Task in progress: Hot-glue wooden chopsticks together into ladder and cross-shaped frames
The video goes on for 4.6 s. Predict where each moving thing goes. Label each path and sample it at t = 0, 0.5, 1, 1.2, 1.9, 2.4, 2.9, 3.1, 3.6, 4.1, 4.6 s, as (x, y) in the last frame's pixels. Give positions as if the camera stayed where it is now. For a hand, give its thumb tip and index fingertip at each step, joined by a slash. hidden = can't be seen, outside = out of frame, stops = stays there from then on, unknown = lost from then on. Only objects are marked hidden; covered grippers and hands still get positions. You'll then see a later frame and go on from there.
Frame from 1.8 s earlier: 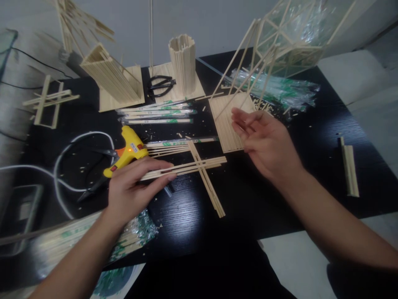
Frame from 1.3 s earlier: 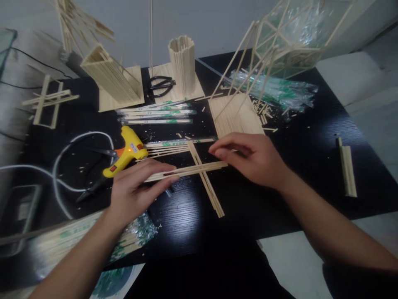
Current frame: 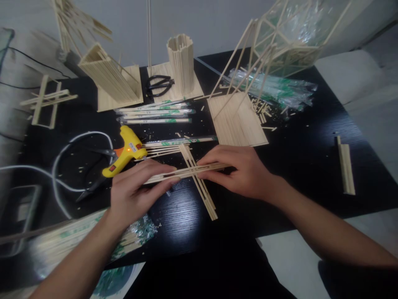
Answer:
cross-shaped chopstick frame: (194, 170) (190, 173) (191, 173) (192, 172) (191, 168) (191, 171) (192, 174) (192, 175) (191, 179) stops
left hand: (176, 179)/(176, 170) (180, 180)/(182, 172) (180, 181)/(181, 172) (180, 181)/(181, 172) (179, 177)/(177, 169) (179, 177)/(178, 171) (181, 180)/(181, 174) (182, 180)/(183, 175) (188, 186)/(189, 178) stops
right hand: (200, 176)/(197, 170) (201, 176)/(196, 171) (204, 180)/(199, 165) (209, 176)/(203, 167) (222, 210)/(212, 201) (204, 193)/(194, 194) (204, 209)/(189, 200) (204, 205)/(186, 198) (215, 186)/(211, 183) (203, 181)/(200, 172) (200, 183)/(196, 177)

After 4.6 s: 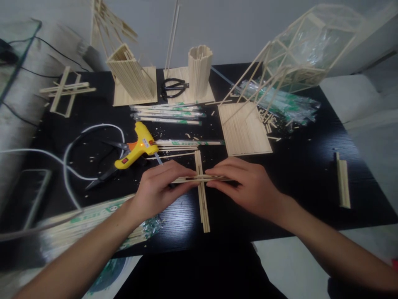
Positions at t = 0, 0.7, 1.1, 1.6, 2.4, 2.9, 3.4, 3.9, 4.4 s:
cross-shaped chopstick frame: (200, 179) (201, 177) (209, 176) (210, 175) (209, 176) (210, 172) (212, 176) stops
left hand: (196, 183)/(199, 176) (195, 183)/(196, 175) (195, 183)/(196, 176) (194, 183)/(195, 175) (195, 183)/(196, 175) (192, 178)/(191, 172) (195, 182)/(196, 175) stops
right hand: (208, 182)/(206, 176) (219, 163)/(215, 157) (229, 149)/(231, 138) (252, 124)/(259, 112) (244, 139)/(244, 137) (234, 196)/(236, 194) (208, 202)/(212, 205) (218, 193)/(231, 208) (214, 181)/(214, 171)

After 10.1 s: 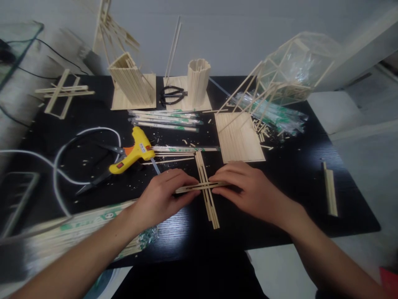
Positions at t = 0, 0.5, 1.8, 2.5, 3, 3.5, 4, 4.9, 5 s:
left hand: (197, 192)/(198, 185) (197, 191)/(198, 186) (197, 189)/(198, 185) (196, 190)/(198, 185) (197, 190)/(197, 184) (192, 183)/(193, 175) (163, 158)/(167, 155) (189, 192)/(193, 180) (188, 190)/(193, 182)
right hand: (213, 187)/(209, 184) (213, 185)/(207, 185) (212, 185)/(206, 184) (212, 185)/(208, 182) (213, 185)/(209, 182) (236, 180)/(237, 173) (216, 202)/(207, 193) (213, 198)/(205, 190) (213, 198)/(205, 191)

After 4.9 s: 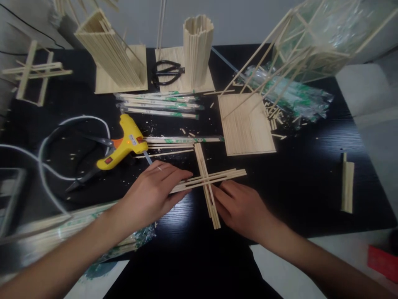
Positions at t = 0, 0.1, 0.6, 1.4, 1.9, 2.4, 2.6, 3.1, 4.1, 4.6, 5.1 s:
yellow hot glue gun: (129, 139) (129, 139) (129, 139) (129, 139) (129, 139) (129, 139) (129, 139) (129, 139) (134, 133) (136, 130) (143, 126)
left hand: (188, 188)/(192, 176) (186, 187)/(192, 177) (186, 186)/(194, 182) (189, 186)/(197, 181) (189, 186)/(197, 179) (189, 186)/(196, 178) (194, 192)/(195, 177) (143, 157)/(142, 145) unknown

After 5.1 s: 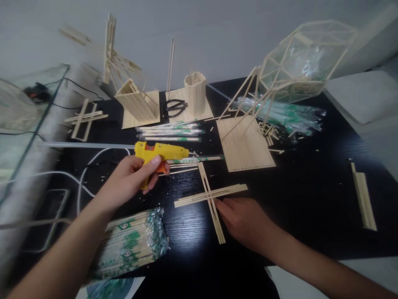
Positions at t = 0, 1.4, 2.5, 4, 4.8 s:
yellow hot glue gun: (158, 154) (172, 185) (175, 199) (176, 197) (180, 191)
left hand: (163, 157)/(169, 173) (174, 196)/(181, 191) (177, 208)/(175, 209) (178, 205)/(175, 205) (182, 202)/(175, 200)

